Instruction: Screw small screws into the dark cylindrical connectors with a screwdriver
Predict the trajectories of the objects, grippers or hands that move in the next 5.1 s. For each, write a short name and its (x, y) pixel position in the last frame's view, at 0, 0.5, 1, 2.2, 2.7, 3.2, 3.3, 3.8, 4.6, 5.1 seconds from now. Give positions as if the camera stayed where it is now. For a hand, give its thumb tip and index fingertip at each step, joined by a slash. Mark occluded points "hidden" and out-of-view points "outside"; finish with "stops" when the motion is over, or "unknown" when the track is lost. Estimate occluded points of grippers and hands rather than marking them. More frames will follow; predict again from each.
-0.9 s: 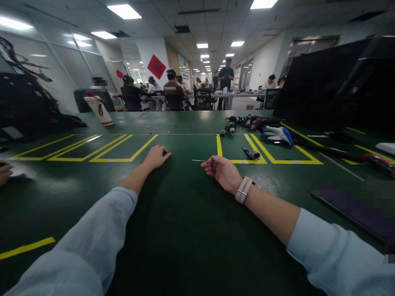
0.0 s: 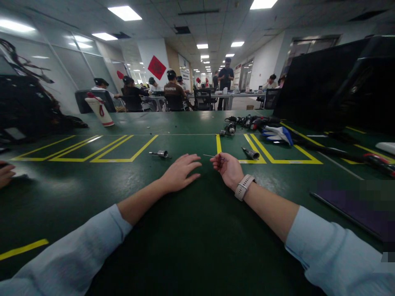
dark cylindrical connector with metal rim: (160, 154) hidden hidden (200, 184) (197, 184) (197, 181) (196, 180) (193, 180) stops
small purple-handled screwdriver: (215, 157) (215, 157) (216, 157) (227, 175) (226, 174) (227, 172) (227, 173) (219, 176) (215, 183) (213, 187)
left hand: (198, 176)/(201, 167) (177, 157)/(176, 156) (222, 204)/(218, 203) (199, 191)/(205, 179) (201, 192)/(203, 176) (199, 186)/(199, 172) (198, 185)/(199, 172) (197, 183)/(197, 172) (196, 182)/(194, 174) (195, 181)/(193, 173)
right hand: (219, 153)/(218, 157) (218, 153)/(216, 157) (220, 154)/(218, 157) (221, 162)/(223, 177) (217, 164)/(222, 178) (219, 162)/(222, 177) (222, 161)/(223, 174) (210, 174)/(209, 183) (205, 182)/(202, 188) (203, 188)/(200, 191)

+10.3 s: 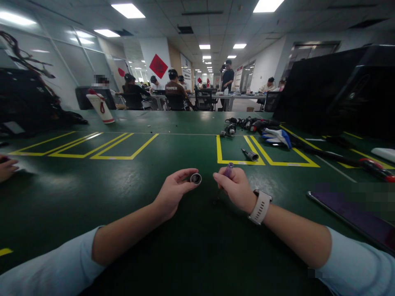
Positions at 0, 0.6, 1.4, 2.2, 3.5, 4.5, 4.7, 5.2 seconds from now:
small purple-handled screwdriver: (226, 176) (226, 175) (218, 186) (227, 175) (224, 175) (217, 184) (216, 183) (218, 179)
right hand: (214, 174)/(221, 188) (222, 163)/(224, 175) (206, 184)/(206, 192) (216, 172)/(227, 187) (219, 163)/(220, 177) (205, 182)/(202, 187) (204, 181)/(202, 186) (206, 178)/(204, 184)

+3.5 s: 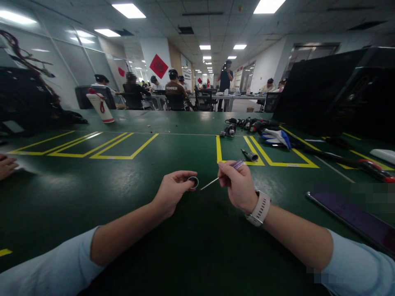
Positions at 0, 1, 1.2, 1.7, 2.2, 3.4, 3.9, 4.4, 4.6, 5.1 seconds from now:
dark cylindrical connector with metal rim: (193, 183) (196, 182) (196, 181) (196, 181) (196, 182) (193, 183) (195, 181) (193, 178) (188, 171) (186, 158)
small purple-handled screwdriver: (224, 175) (216, 184) (216, 183) (218, 179) (215, 181) (216, 184) (218, 183) (218, 182) (213, 175) (203, 160)
left hand: (197, 182)/(198, 174) (201, 182)/(200, 173) (202, 182)/(200, 173) (198, 181)/(199, 172) (201, 180)/(200, 173) (199, 179)/(200, 174) (199, 179)/(199, 172) (196, 177)/(198, 171) (191, 168)/(193, 163) (188, 157)/(189, 153)
right hand: (219, 164)/(220, 177) (205, 182)/(202, 187) (204, 181)/(202, 186) (206, 178)/(204, 184) (203, 181)/(202, 186) (204, 182)/(203, 187) (205, 182)/(203, 187) (206, 181)/(203, 186) (203, 174)/(201, 179) (194, 158)/(191, 160)

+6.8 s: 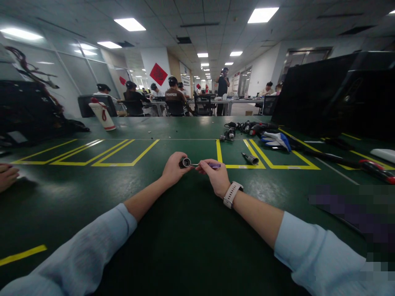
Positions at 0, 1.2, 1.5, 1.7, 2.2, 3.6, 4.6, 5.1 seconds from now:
dark cylindrical connector with metal rim: (185, 163) (183, 167) (182, 167) (182, 166) (181, 168) (185, 171) stops
small purple-handled screwdriver: (207, 165) (203, 169) (200, 168) (200, 169) (199, 169) (201, 172) stops
left hand: (192, 167)/(188, 160) (191, 168)/(187, 169) (190, 169)/(187, 169) (191, 169)/(186, 169) (190, 171)/(187, 170) (194, 176)/(190, 174) stops
right hand: (200, 162)/(198, 165) (194, 169)/(193, 170) (197, 167)/(195, 169) (197, 168)/(195, 168) (196, 167)/(194, 168) (194, 172)/(191, 176) (199, 169)/(197, 172) (199, 170)/(198, 172)

